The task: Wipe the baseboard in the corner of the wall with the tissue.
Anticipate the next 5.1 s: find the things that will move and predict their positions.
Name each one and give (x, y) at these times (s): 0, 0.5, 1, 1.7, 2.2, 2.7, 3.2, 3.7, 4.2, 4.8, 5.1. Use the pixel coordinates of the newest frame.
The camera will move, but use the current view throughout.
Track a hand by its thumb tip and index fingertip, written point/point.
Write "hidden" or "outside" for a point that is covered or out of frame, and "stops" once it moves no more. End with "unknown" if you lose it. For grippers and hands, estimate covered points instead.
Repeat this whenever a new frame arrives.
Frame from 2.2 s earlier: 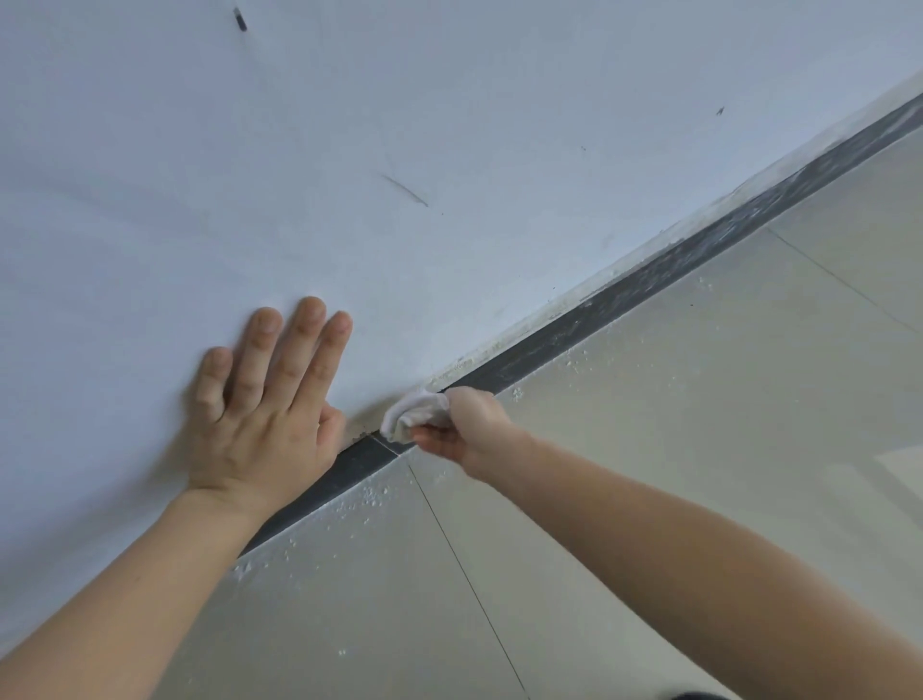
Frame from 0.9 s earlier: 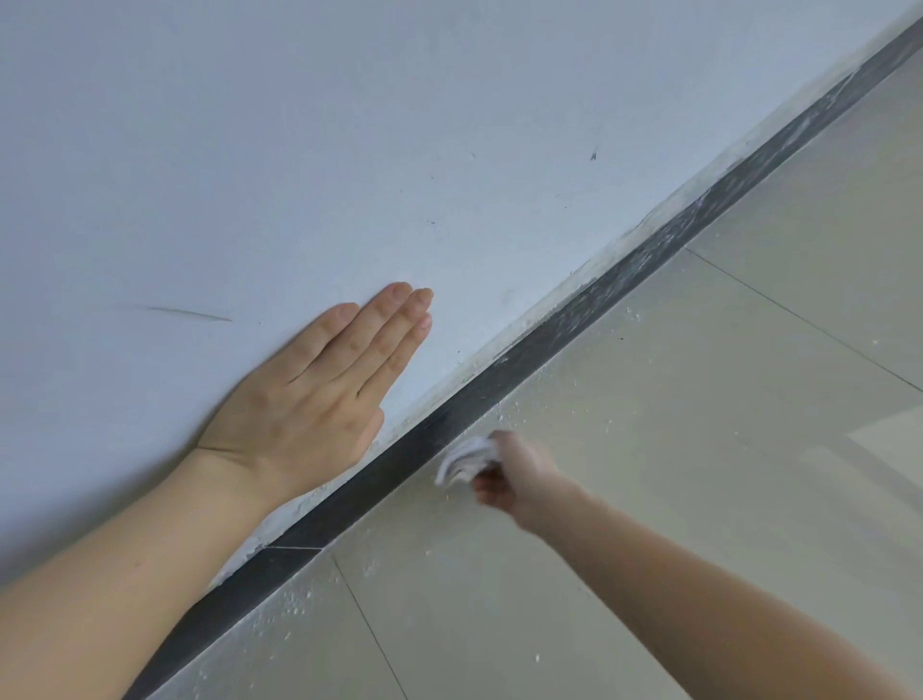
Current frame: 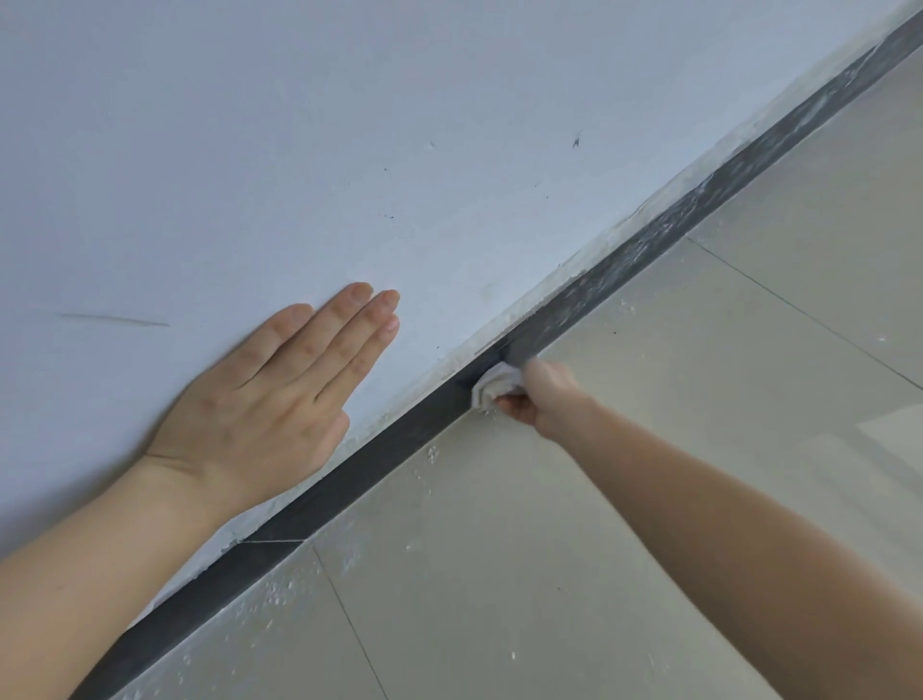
crumpled white tissue: (496, 384) (459, 406) (625, 302) (712, 240) (752, 227) (620, 355) (566, 323) (582, 349) (607, 326) (569, 314) (663, 248)
left hand: (331, 371)/(385, 293) (390, 339)/(458, 263) (471, 270)/(531, 200) (588, 204)/(624, 118) (714, 68)/outside (560, 332)/(561, 225) (549, 377)/(544, 277) (510, 341)/(518, 211) (490, 327)/(514, 212) (506, 332)/(517, 215) (512, 334)/(514, 217)
right hand: (509, 392)/(502, 381) (482, 403)/(475, 396) (647, 290)/(645, 286) (732, 223)/(745, 220) (733, 203)/(757, 193) (628, 341)/(612, 350) (581, 329)/(557, 324) (597, 352)/(574, 352) (623, 329)/(613, 326) (586, 319)/(569, 310) (651, 272)/(649, 244)

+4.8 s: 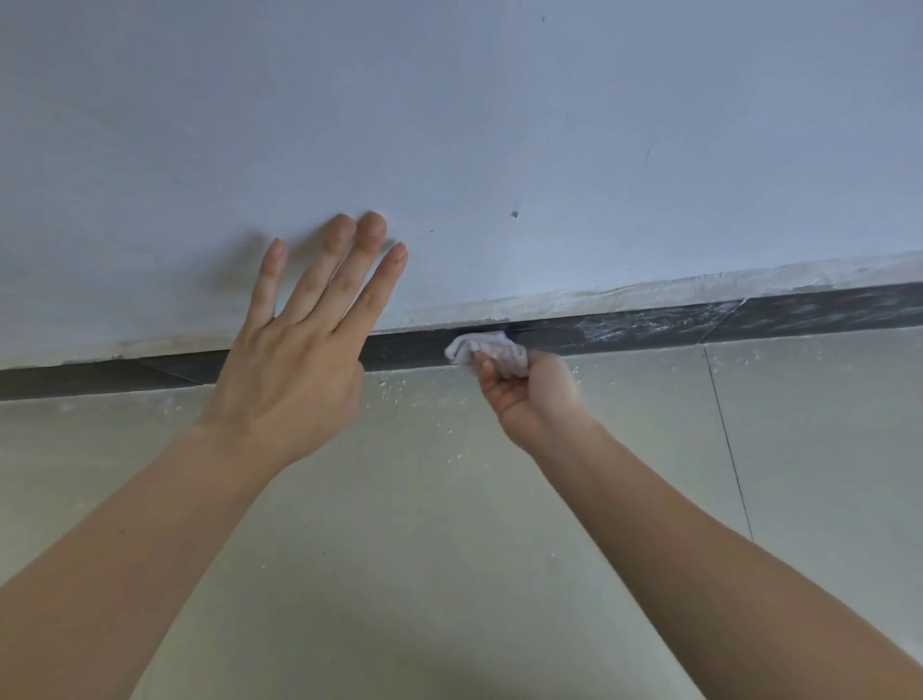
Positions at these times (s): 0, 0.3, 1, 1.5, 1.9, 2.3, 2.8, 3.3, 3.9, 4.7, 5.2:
crumpled white tissue: (487, 351) (605, 350) (700, 345) (687, 326) (556, 386) (478, 343) (508, 389) (474, 354) (572, 367) (681, 353) (728, 352)
left hand: (331, 338)/(391, 233) (344, 342)/(394, 233) (369, 341)/(451, 236) (542, 194)/(680, 127) (547, 190)/(684, 124) (548, 202)/(684, 142) (550, 203)/(686, 138) (544, 216)/(676, 154) (550, 214)/(671, 151) (906, 155)/outside outside
right hand: (504, 366)/(487, 348) (585, 364)/(584, 337) (679, 368)/(670, 335) (697, 342)/(695, 316) (582, 395)/(559, 388) (488, 362)/(476, 340) (525, 397)/(504, 387) (476, 374)/(467, 352) (598, 380)/(576, 367) (709, 355)/(685, 356) (752, 360)/(728, 357)

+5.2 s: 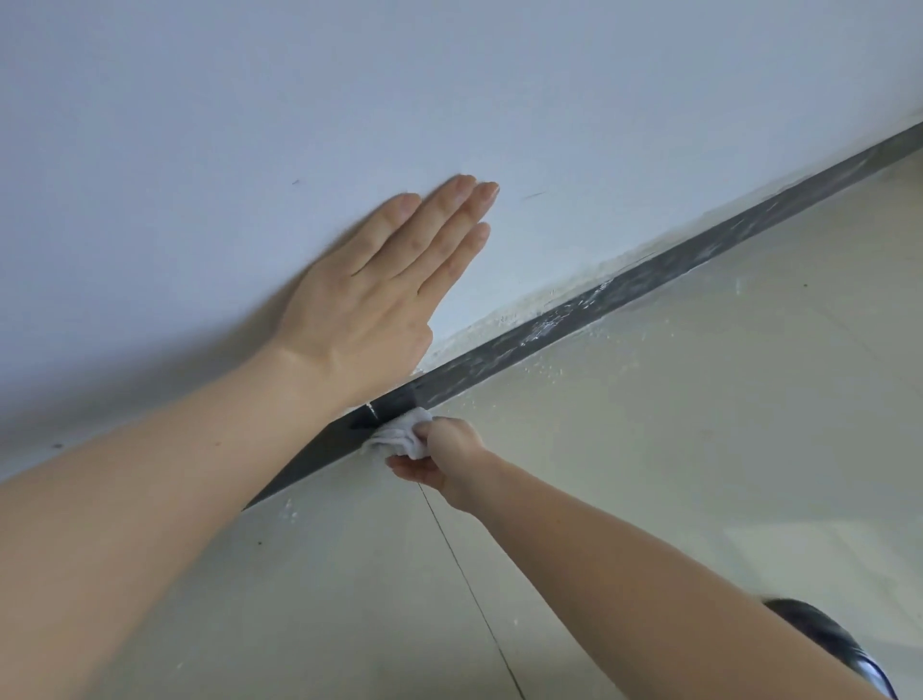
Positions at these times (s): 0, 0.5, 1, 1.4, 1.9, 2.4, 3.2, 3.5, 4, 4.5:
crumpled white tissue: (399, 436) (542, 348) (414, 396) (527, 349) (552, 337) (390, 431) (510, 351) (633, 288) (558, 330) (456, 477)
left hand: (422, 283)/(489, 202) (421, 285)/(481, 215) (412, 292)/(470, 224) (413, 288)/(473, 220) (419, 289)/(478, 220) (419, 291)/(483, 226) (578, 211)/(655, 123) (571, 214)/(637, 138) (576, 216)/(639, 142) (433, 254)/(509, 180)
right hand: (415, 438)/(405, 438) (559, 347)/(559, 337) (438, 412)/(412, 400) (532, 364)/(506, 346) (551, 357)/(540, 335) (419, 443)/(395, 436) (533, 361)/(515, 353) (637, 314)/(623, 289) (574, 339)/(563, 328) (470, 477)/(452, 472)

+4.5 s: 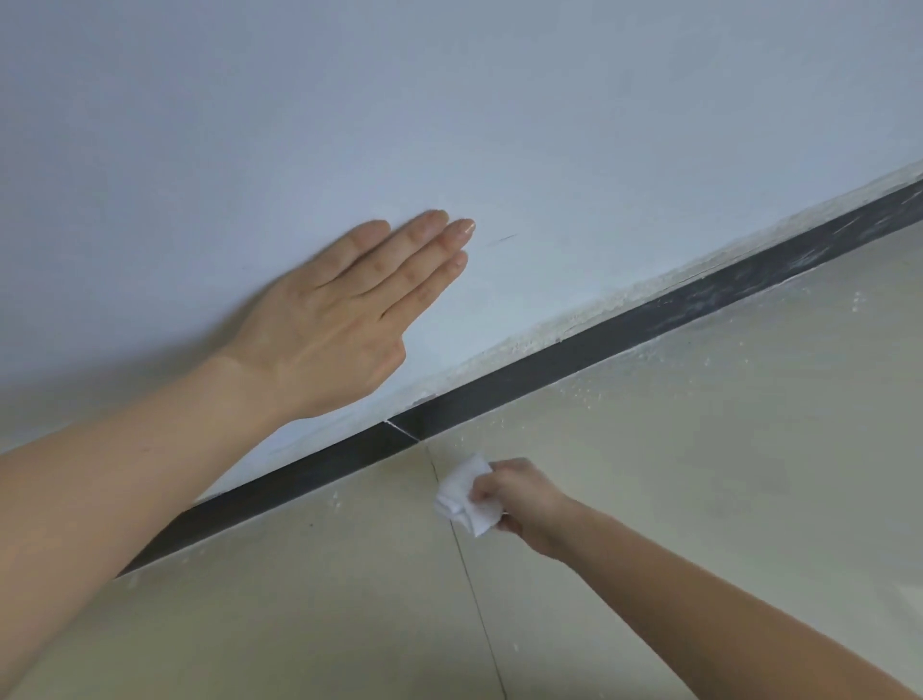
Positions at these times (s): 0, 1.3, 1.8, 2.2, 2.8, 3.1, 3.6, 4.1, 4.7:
crumpled white tissue: (467, 495) (570, 363) (602, 356) (735, 301) (618, 328) (897, 214) (621, 314) (794, 287) outside
left hand: (401, 302)/(465, 230) (406, 303)/(469, 236) (667, 235)/(752, 156) (692, 208)/(768, 133) (695, 215)/(776, 137) (702, 215)/(777, 136) (698, 220)/(769, 145) (743, 213)/(823, 126) (922, 30)/outside
right hand: (479, 498)/(466, 489) (590, 365)/(583, 356) (616, 375)/(605, 362) (748, 300)/(751, 290) (632, 347)/(601, 338) (869, 240)/(880, 217) (635, 335)/(604, 324) (812, 298)/(794, 286) outside

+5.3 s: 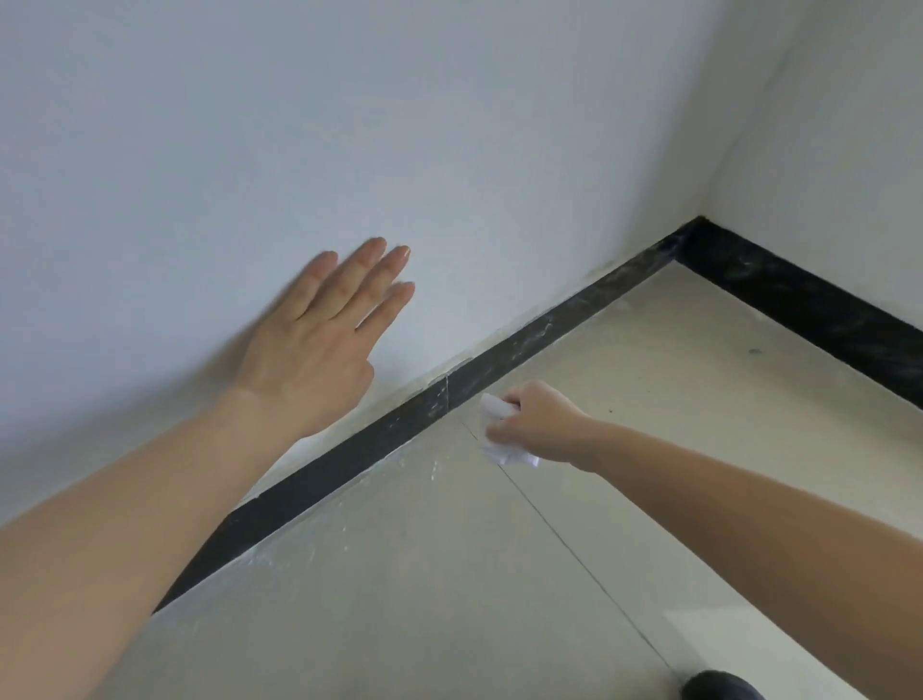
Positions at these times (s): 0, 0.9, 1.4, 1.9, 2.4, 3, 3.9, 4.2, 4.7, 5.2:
crumpled white tissue: (505, 432) (466, 384) (409, 444) (525, 357) (428, 416) (450, 405) (482, 400) (552, 342) (478, 413) (574, 320)
left hand: (353, 335)/(402, 270) (364, 332)/(418, 268) (380, 341)/(417, 275) (385, 335)/(420, 276) (379, 343)/(423, 278) (403, 322)/(437, 240) (428, 319)/(435, 233) (439, 314)/(431, 229) stops
right hand: (501, 432)/(506, 434) (465, 396)/(471, 385) (421, 453)/(414, 451) (519, 362)/(523, 365) (428, 422)/(425, 414) (443, 418)/(452, 418) (484, 402)/(493, 407) (558, 342)/(555, 343) (477, 416)/(483, 424) (578, 324)/(560, 324)

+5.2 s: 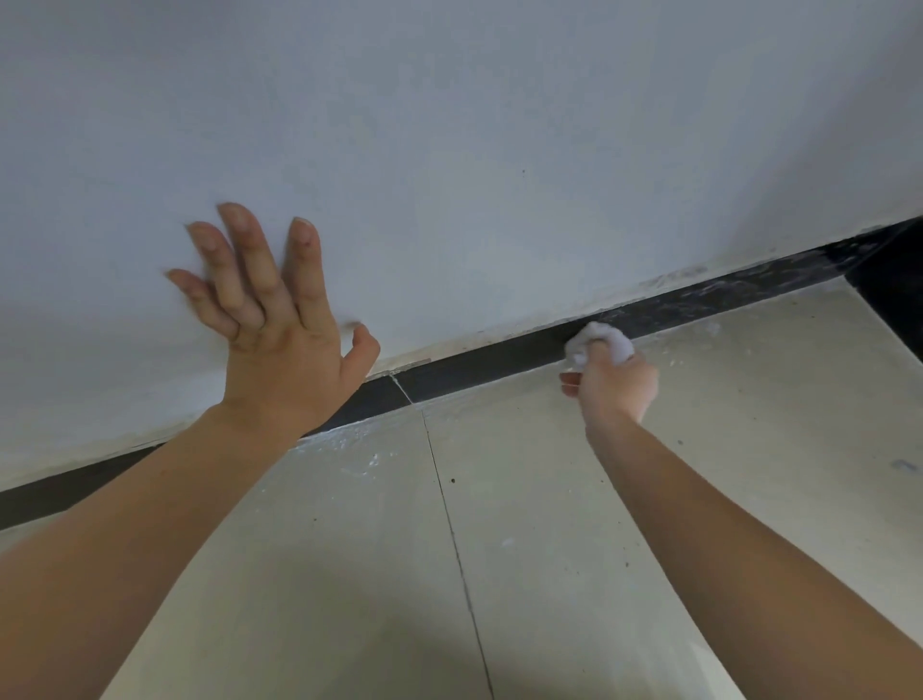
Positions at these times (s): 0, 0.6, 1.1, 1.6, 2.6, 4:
crumpled white tissue: (596, 345) (466, 396) (579, 365) (650, 319) (773, 308) (751, 298)
left hand: (354, 301)/(275, 202) (357, 301)/(278, 200) (531, 277)/(640, 184) (585, 236)/(667, 172) (579, 239)/(656, 179) (680, 241)/(763, 169)
right hand: (600, 352)/(573, 345) (470, 394)/(459, 389) (583, 367)/(578, 376) (657, 312)/(647, 314) (771, 313)/(780, 309) (746, 291)/(763, 290)

